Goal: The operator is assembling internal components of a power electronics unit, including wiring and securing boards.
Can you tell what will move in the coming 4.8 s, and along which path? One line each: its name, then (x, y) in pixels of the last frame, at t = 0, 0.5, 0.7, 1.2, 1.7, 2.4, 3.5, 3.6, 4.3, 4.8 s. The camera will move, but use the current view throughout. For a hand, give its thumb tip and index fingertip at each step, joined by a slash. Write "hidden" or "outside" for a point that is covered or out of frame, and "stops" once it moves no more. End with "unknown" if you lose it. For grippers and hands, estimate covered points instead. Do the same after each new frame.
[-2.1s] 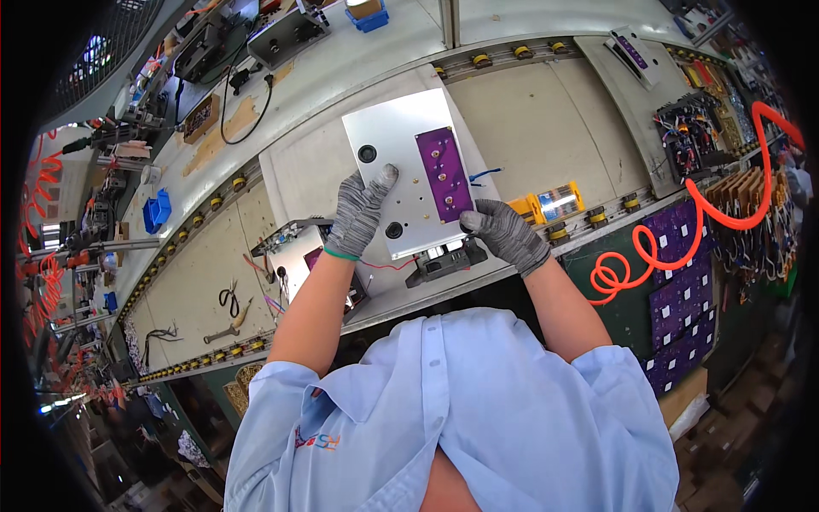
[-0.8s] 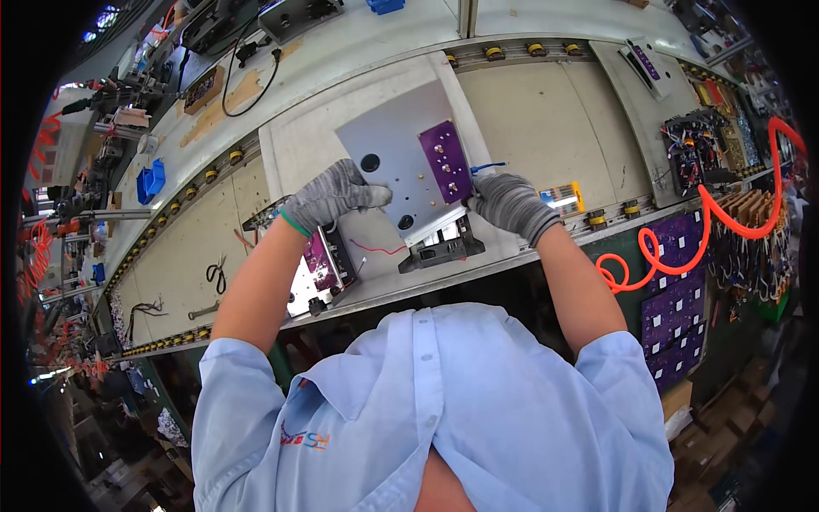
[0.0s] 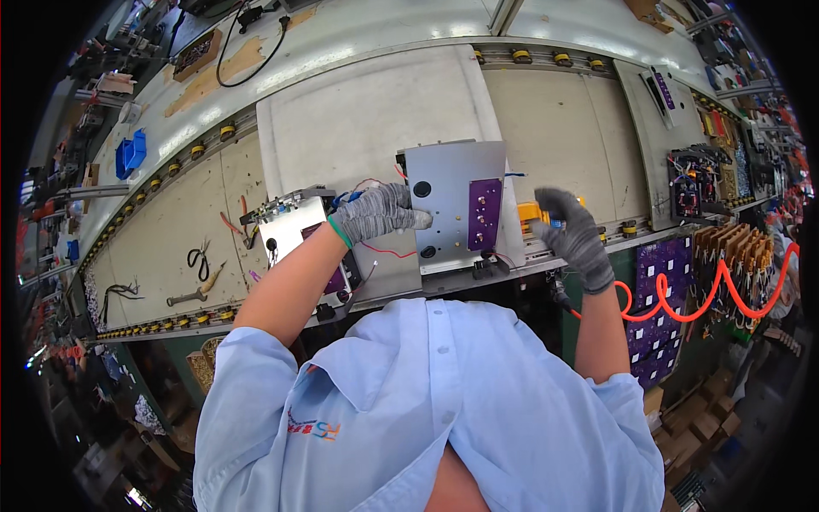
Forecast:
silver metal plate with purple circuit board: (456, 205) (460, 213) (465, 211) (462, 211) (464, 215) (468, 219) (458, 200) (459, 197) (471, 197) (459, 207)
red and blue wires with purple terminals: (390, 251) (390, 251) (390, 251) (390, 251) (390, 251) (390, 251) (390, 251) (393, 258) (407, 262) (389, 250)
left hand: (430, 224)/(418, 215) (387, 177)/(386, 163) (439, 148)/(437, 130) (461, 150)/(458, 139) (463, 147)/(459, 138) (461, 153)/(458, 130) (399, 249)/(412, 254) (398, 236)/(411, 236) (408, 231)/(418, 233) (417, 227)/(424, 233)
right hand: (530, 226)/(537, 197) (493, 159)/(485, 166) (496, 156)/(487, 165) (470, 154)/(472, 154) (457, 164)/(462, 161) (470, 170)/(472, 165) (457, 281)/(449, 265) (467, 272)/(460, 264) (474, 276)/(469, 265) (450, 251)/(432, 242)

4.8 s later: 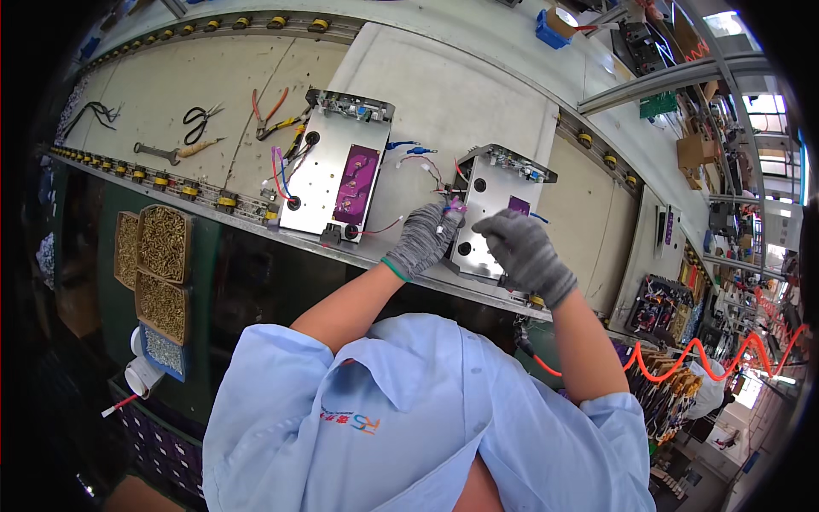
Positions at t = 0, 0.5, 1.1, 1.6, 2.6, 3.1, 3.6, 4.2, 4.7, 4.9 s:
red and blue wires with purple terminals: (453, 209) (443, 202) (465, 207) (473, 209) (459, 185) (456, 196) (455, 190) (463, 194) (486, 188) (485, 187)
left hand: (459, 212)/(454, 222) (451, 217)/(449, 228) (464, 225)/(459, 231) (463, 238)/(460, 239) (456, 194)/(458, 193) (471, 191)/(475, 195) (456, 177)/(460, 186) (466, 182)/(472, 188) (476, 173)/(479, 185) (483, 175)/(479, 182)
right hand: (487, 245)/(477, 229) (462, 211)/(446, 176) (472, 209)/(473, 212) (462, 223)/(465, 222) (479, 243)/(496, 221) (480, 243)/(498, 221) (478, 244)/(496, 219) (476, 246)/(498, 223) (480, 220)/(503, 211) (477, 193)/(484, 185)

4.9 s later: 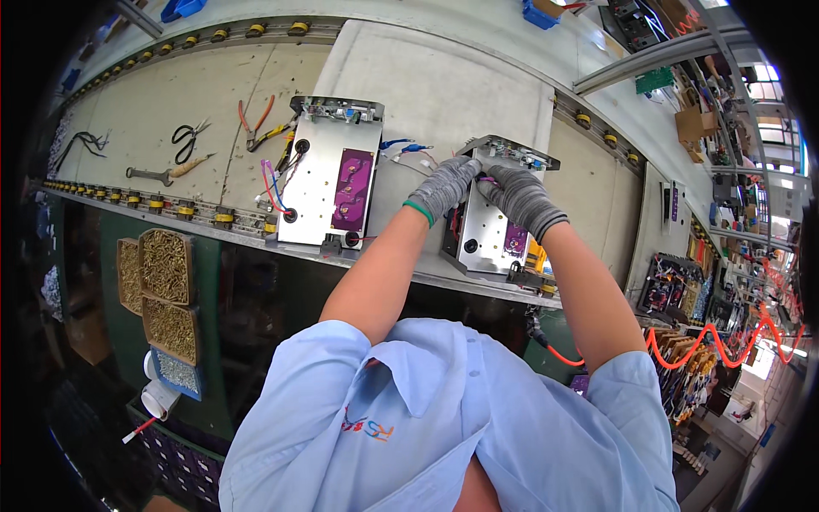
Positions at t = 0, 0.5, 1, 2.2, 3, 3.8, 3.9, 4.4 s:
red and blue wires with purple terminals: (485, 180) (494, 169) (491, 175) (459, 182) (449, 204) (460, 204) (462, 217) (452, 242)
left hand: (482, 167)/(478, 174) (443, 198)/(441, 197) (462, 212)/(461, 193) (448, 196)/(445, 191) (443, 221)/(443, 216) (457, 205)/(463, 202) (458, 218)/(461, 225) (439, 248)/(441, 246)
right hand: (477, 186)/(484, 177) (514, 176)/(514, 178) (495, 187)/(502, 174) (480, 177)/(484, 177) (470, 191)/(464, 189) (471, 204)/(467, 202) (466, 219)/(473, 213) (454, 244)/(468, 242)

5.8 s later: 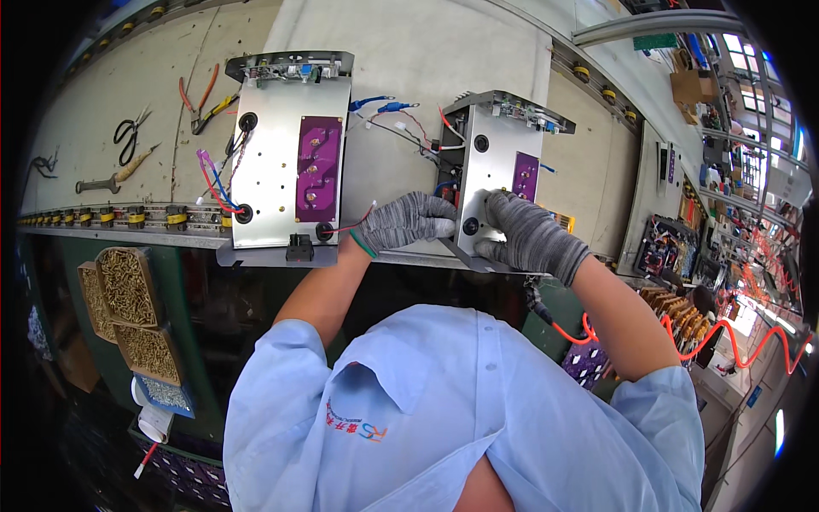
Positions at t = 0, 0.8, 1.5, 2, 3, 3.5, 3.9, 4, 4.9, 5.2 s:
red and blue wires with purple terminals: (447, 192) (476, 222) (498, 223) stops
thin wires with white connectors: (403, 131) (403, 131) (447, 132) (463, 129) (459, 134) (479, 143) (494, 140) (508, 147) (485, 143) (477, 144)
left hand: (454, 230)/(457, 227) (473, 197)/(432, 194) (461, 138)/(468, 142) (472, 140)/(472, 137) (467, 139)/(473, 141) (469, 136)/(473, 149) (422, 97)/(430, 110) (429, 110)/(435, 119) (472, 133)/(472, 145) (495, 135)/(469, 147)
right hand: (483, 246)/(493, 208) (494, 220)/(496, 217) (519, 171)/(526, 146) (493, 139)/(499, 129) (476, 215)/(498, 178) (476, 213)/(491, 176) (495, 134)/(503, 146) (523, 144)/(517, 159) (484, 182)/(495, 161) (479, 182)/(488, 157)

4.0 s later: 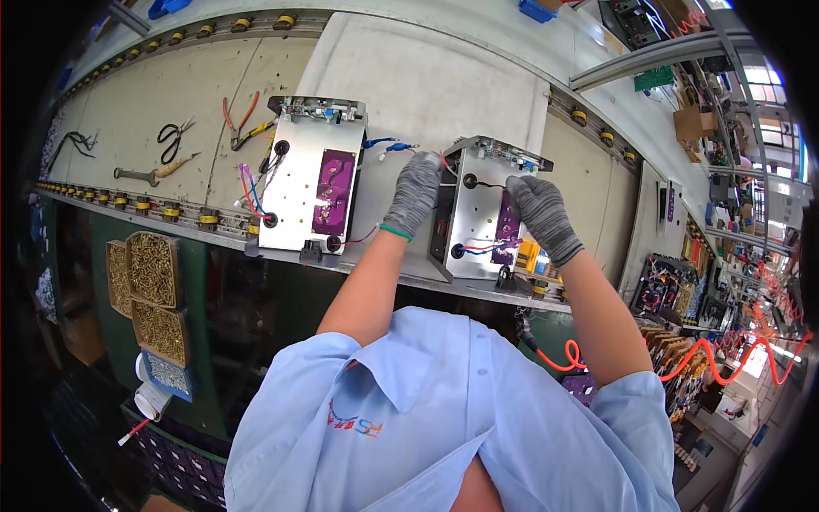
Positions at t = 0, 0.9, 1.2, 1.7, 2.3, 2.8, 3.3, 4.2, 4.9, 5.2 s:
red and blue wires with purple terminals: (482, 247) (482, 247) (482, 247) (482, 247) (482, 247) (482, 247) (482, 247) (482, 247) (487, 242) (440, 227)
thin wires with white connectors: (491, 186) (474, 183) (468, 184) (485, 187) (419, 124) (447, 174) (464, 184) (473, 184) (485, 186) (474, 189)
left hand: (430, 153)/(435, 162) (464, 174)/(465, 185) (482, 175)/(462, 186) (422, 155)/(415, 161) (430, 125)/(446, 133) (450, 177)/(445, 178) (454, 181)/(458, 184) (489, 174)/(466, 178) (491, 264)/(482, 230) (459, 217)/(459, 189)
right hand: (504, 182)/(502, 197) (475, 217)/(486, 199) (471, 217)/(480, 196) (482, 166)/(483, 165) (471, 195)/(484, 191) (470, 220)/(478, 217) (468, 220)/(477, 217) (458, 214)/(467, 210) (487, 196)/(482, 192) (477, 215)/(472, 205)

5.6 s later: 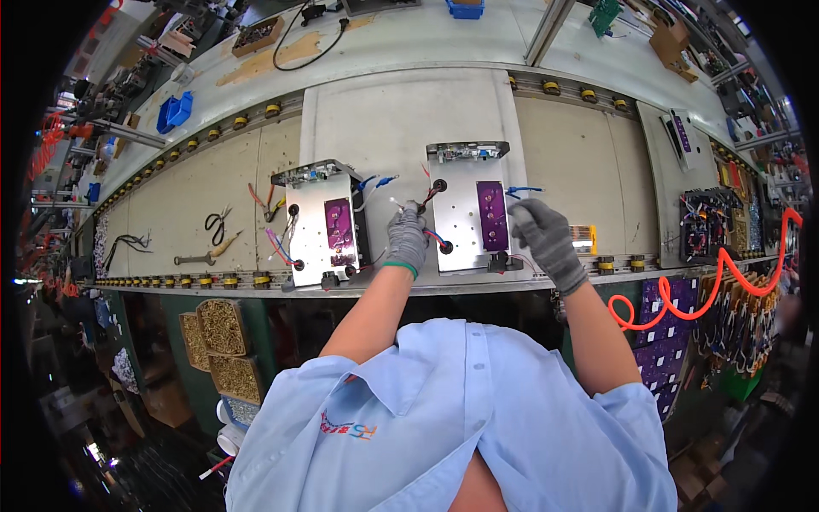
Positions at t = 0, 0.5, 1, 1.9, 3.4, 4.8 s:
pneumatic screwdriver with orange coiled hose: (562, 310) (562, 308) (562, 305) (388, 348) (387, 395) (469, 377)
left hand: (419, 204)/(423, 207) (429, 235)/(437, 248) (254, 358)/(248, 356) (206, 332)/(202, 332) (279, 273)/(295, 261) (445, 275)/(443, 288)
right hand: (513, 213)/(512, 210) (552, 310)/(558, 294) (567, 313)/(574, 303) (409, 371)/(407, 345) (408, 430)/(392, 382) (463, 406)/(466, 385)

